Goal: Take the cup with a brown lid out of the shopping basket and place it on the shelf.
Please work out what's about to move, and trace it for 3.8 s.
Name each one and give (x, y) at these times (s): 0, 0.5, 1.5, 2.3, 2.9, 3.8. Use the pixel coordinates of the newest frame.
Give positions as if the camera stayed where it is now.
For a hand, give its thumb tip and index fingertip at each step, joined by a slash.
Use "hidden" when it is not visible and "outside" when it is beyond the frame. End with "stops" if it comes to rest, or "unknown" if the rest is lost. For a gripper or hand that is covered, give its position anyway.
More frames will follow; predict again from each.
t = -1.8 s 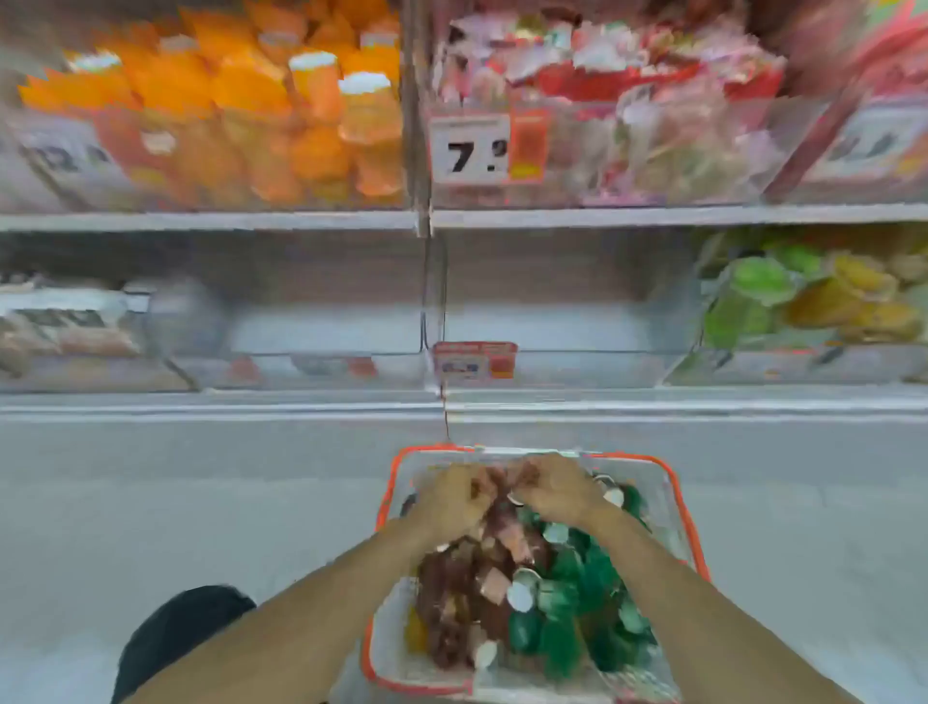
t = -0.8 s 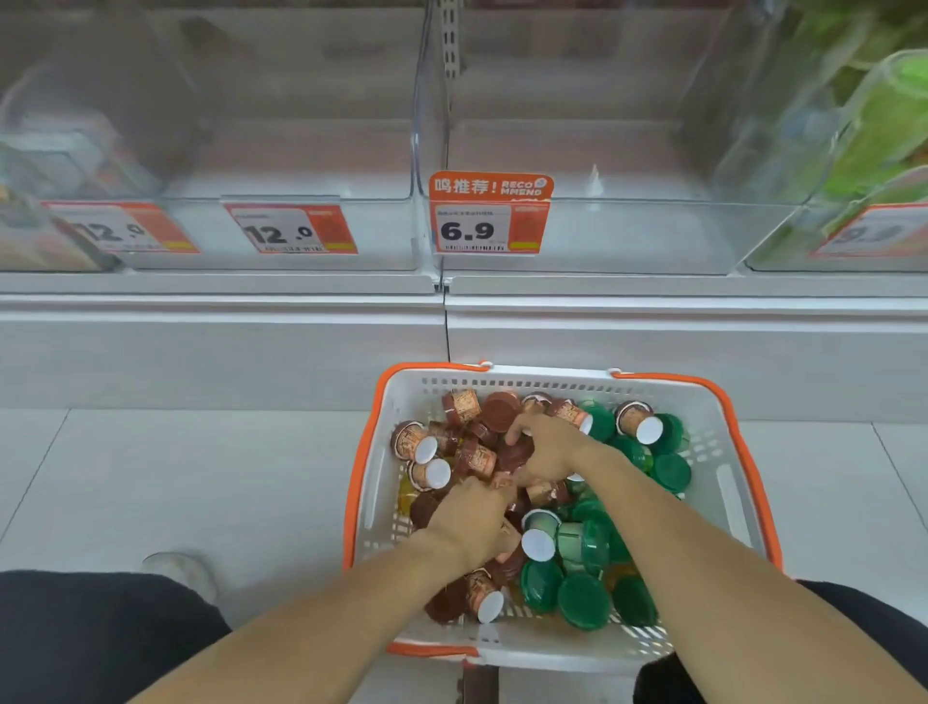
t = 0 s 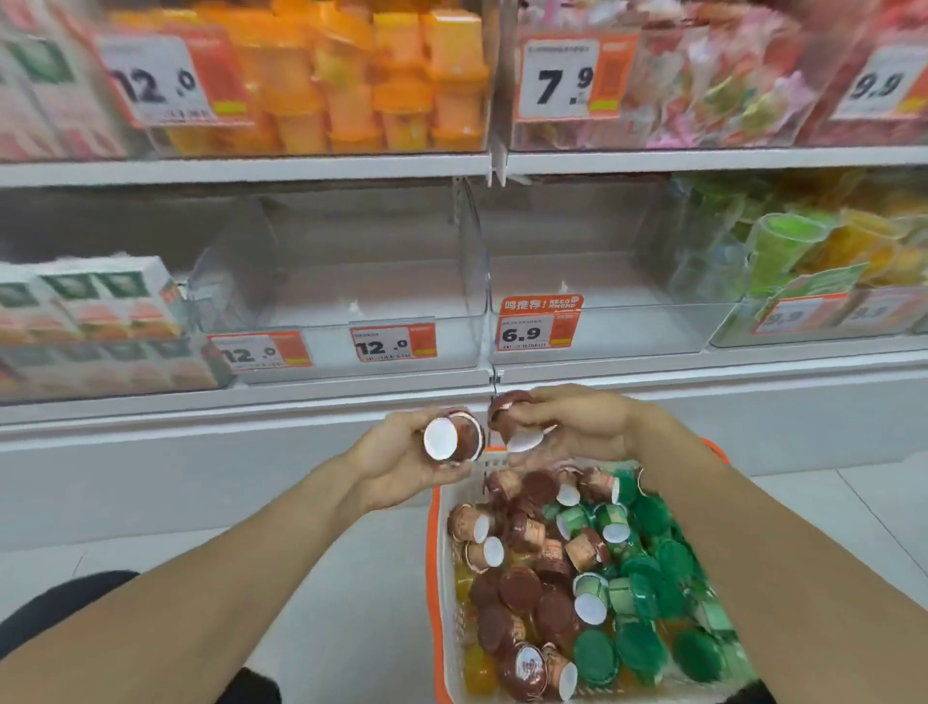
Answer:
brown-lidded cup: (518, 420) (436, 339) (257, 329) hidden hidden hidden
brown-lidded cup: (452, 437) (355, 401) (243, 383) (270, 289) (272, 307) (272, 307)
left hand: (450, 417)/(471, 422) (374, 375)/(374, 402) (266, 401)/(253, 367) (256, 361)/(246, 318) (256, 341)/(258, 301) (466, 551)/(484, 486)
right hand: (507, 417)/(494, 421) (433, 348)/(428, 318) (269, 331)/(264, 319) (249, 294)/(266, 289) (285, 287)/(305, 290) (554, 555)/(545, 512)

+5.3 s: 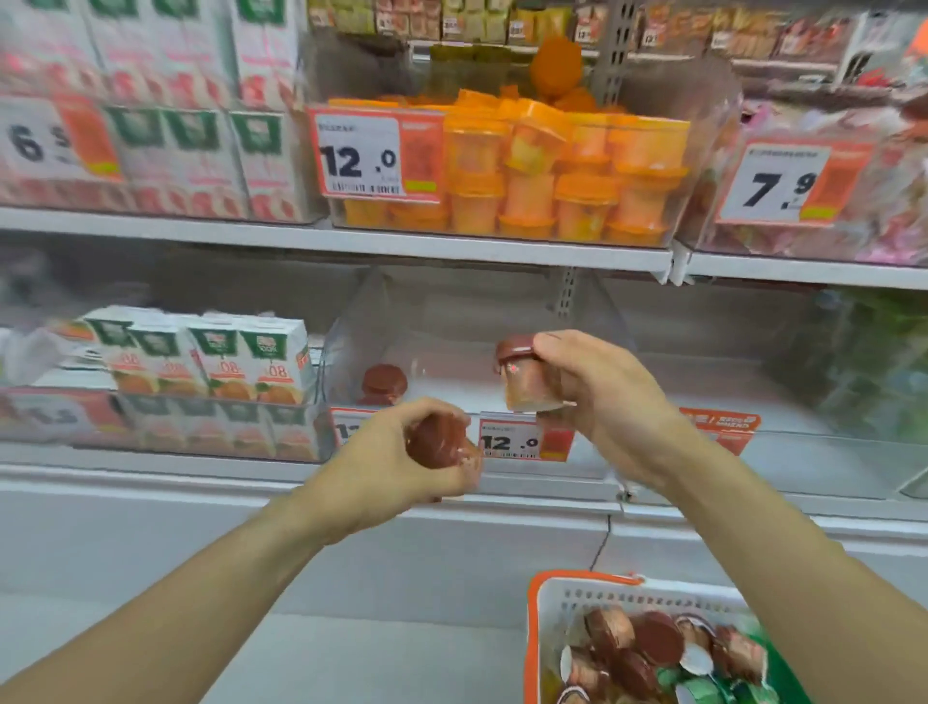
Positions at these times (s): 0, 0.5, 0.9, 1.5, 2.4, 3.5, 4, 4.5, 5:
brown-lidded cup: (528, 373) (427, 345) (388, 354) stops
brown-lidded cup: (438, 438) (402, 417) (383, 404) (394, 363) (398, 329) stops
brown-lidded cup: hidden hidden hidden hidden hidden outside outside (708, 658) (611, 512)
brown-lidded cup: hidden hidden hidden hidden hidden outside outside outside (536, 581)
left hand: (484, 476)/(471, 429) (434, 438)/(409, 400) (404, 425)/(385, 360) (408, 390)/(375, 326) (406, 404)/(398, 419) outside outside/(562, 658) outside (591, 642)/(534, 578)
right hand: (528, 343)/(515, 359) (407, 338)/(434, 329) (379, 352)/(399, 355) (386, 360)/(382, 354) (413, 330)/(409, 335) outside outside (732, 650)/(703, 651) (632, 507)/(589, 484)

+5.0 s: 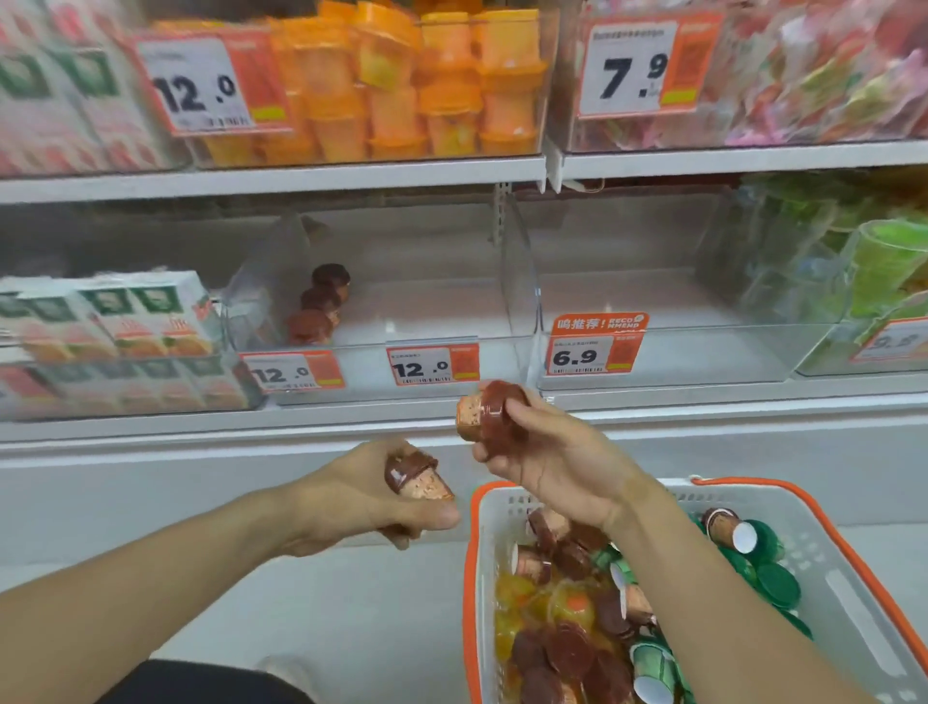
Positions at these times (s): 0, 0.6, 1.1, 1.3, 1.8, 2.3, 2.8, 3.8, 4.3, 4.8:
brown-lidded cup: (490, 415) (366, 319) (344, 347) (347, 352) (355, 366) stops
brown-lidded cup: (418, 480) (282, 403) (275, 370) (277, 352) (310, 283) (356, 327) (349, 329) stops
brown-lidded cup: hidden hidden hidden hidden hidden hidden hidden hidden (560, 651) (454, 475)
brown-lidded cup: hidden hidden hidden hidden hidden hidden hidden (542, 662) (505, 554) (355, 367)
left hand: (463, 524)/(435, 482) (334, 419)/(302, 398) (328, 393)/(286, 342) (331, 373)/(290, 332) (343, 322)/(284, 271) (349, 378)/(336, 341) (354, 384)/(338, 314) (569, 688)/(545, 675) (521, 597)/(516, 520) (389, 398)/(368, 337)
right hand: (499, 407)/(474, 394) (356, 319)/(369, 321) (351, 354)/(359, 359) (351, 363)/(363, 365) (303, 271)/(309, 274) (355, 316)/(368, 326) (378, 250)/(376, 259) (598, 661)/(590, 633) (588, 681)/(537, 626) (461, 509)/(445, 473)

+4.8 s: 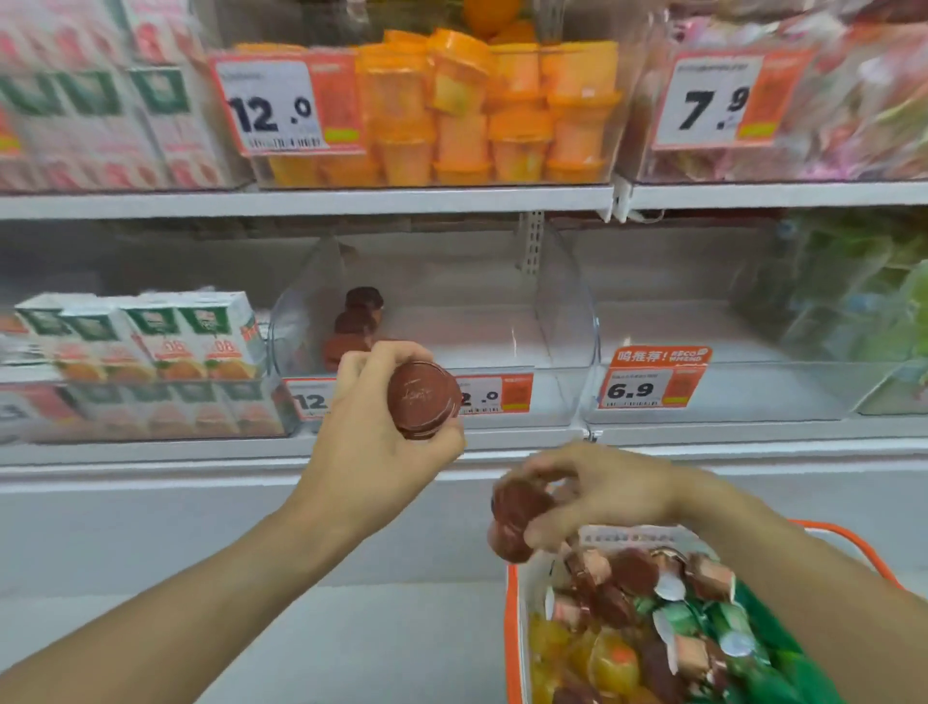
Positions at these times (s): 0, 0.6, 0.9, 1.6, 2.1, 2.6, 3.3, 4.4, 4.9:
brown-lidded cup: (519, 515) (407, 292) (397, 321) stops
brown-lidded cup: (422, 398) (359, 360) (361, 355) (389, 311) (412, 289) (398, 302) stops
brown-lidded cup: hidden hidden hidden hidden hidden hidden hidden outside (571, 559)
left hand: (457, 431)/(438, 366) (393, 378)/(332, 312) (393, 380)/(344, 323) (411, 339)/(353, 279) (393, 366)/(397, 396) (396, 369)/(397, 396) (492, 507)/(505, 502) outside (598, 610)/(571, 536)
right hand: (532, 554)/(507, 513) (380, 303)/(407, 299) (373, 331)/(405, 335) (377, 302)/(378, 308) (402, 274)/(414, 288) (407, 261)/(419, 291) (608, 509)/(643, 547) outside/(634, 682) (591, 666)/(578, 606)

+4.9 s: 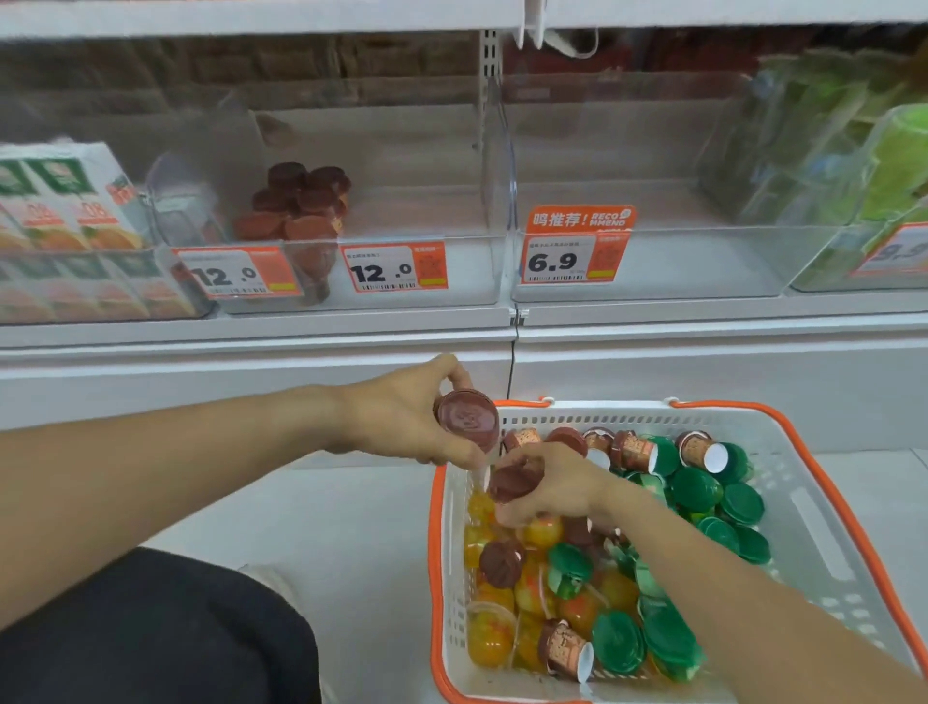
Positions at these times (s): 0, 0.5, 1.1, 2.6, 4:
brown-lidded cup: (516, 479) (390, 248) (220, 212) (228, 223) (228, 223)
brown-lidded cup: (467, 421) (303, 303) (214, 318) (254, 148) (246, 193)
left hand: (484, 463)/(472, 402) (338, 296)/(338, 292) (241, 329)/(243, 309) (208, 234)/(181, 170) (230, 221)/(231, 196)
right hand: (497, 519)/(496, 473) (366, 242)/(385, 220) (171, 229)/(228, 203) (247, 138)/(265, 151) (253, 100)/(259, 115)

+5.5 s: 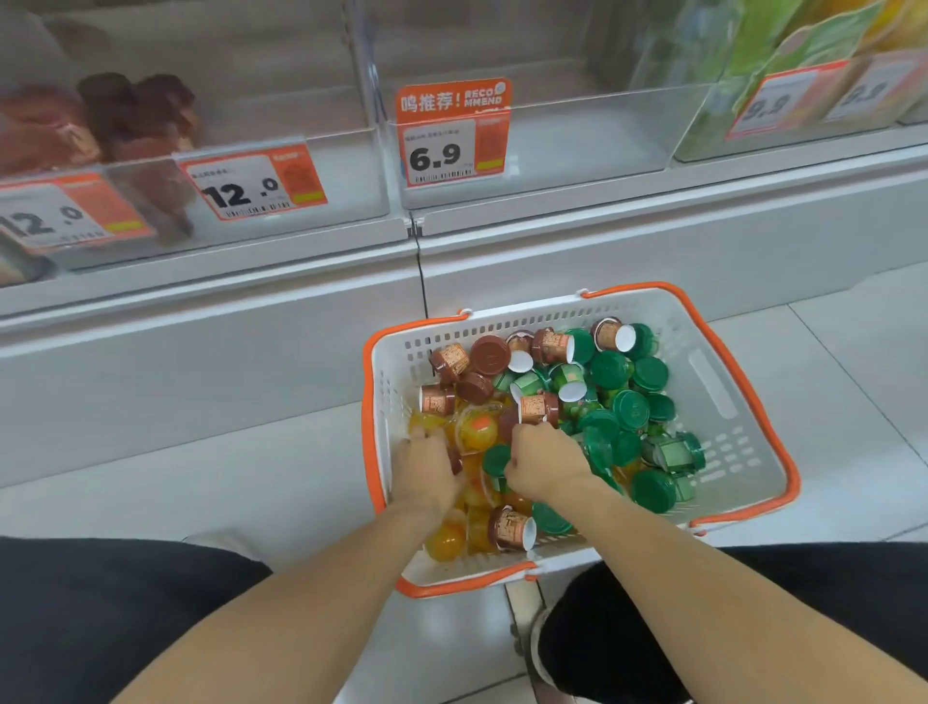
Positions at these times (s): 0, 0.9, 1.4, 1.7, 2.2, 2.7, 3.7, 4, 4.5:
brown-lidded cup: (512, 530) (490, 527) (257, 186) (145, 124) (113, 55) (140, 100) (157, 95) stops
brown-lidded cup: (450, 456) (317, 400) (200, 282) (129, 230) (98, 247) (109, 242) (129, 11) (114, 40) (71, 48)
left hand: (467, 467)/(450, 449) (370, 362)/(355, 386) (225, 157)/(269, 217) (112, 96)/(157, 158) (78, 156)/(89, 179) (82, 148)/(87, 176) (72, 152)/(59, 125) (100, 191)/(82, 167) (97, 171)/(74, 151)
right hand: (513, 459)/(519, 450) (472, 545)/(510, 515) (242, 205)/(241, 188) (115, 98)/(129, 121) (71, 13)/(117, 47) (43, 49)/(105, 91) outside/(134, 7) (122, 8)/(127, 33) (67, 30)/(110, 57)

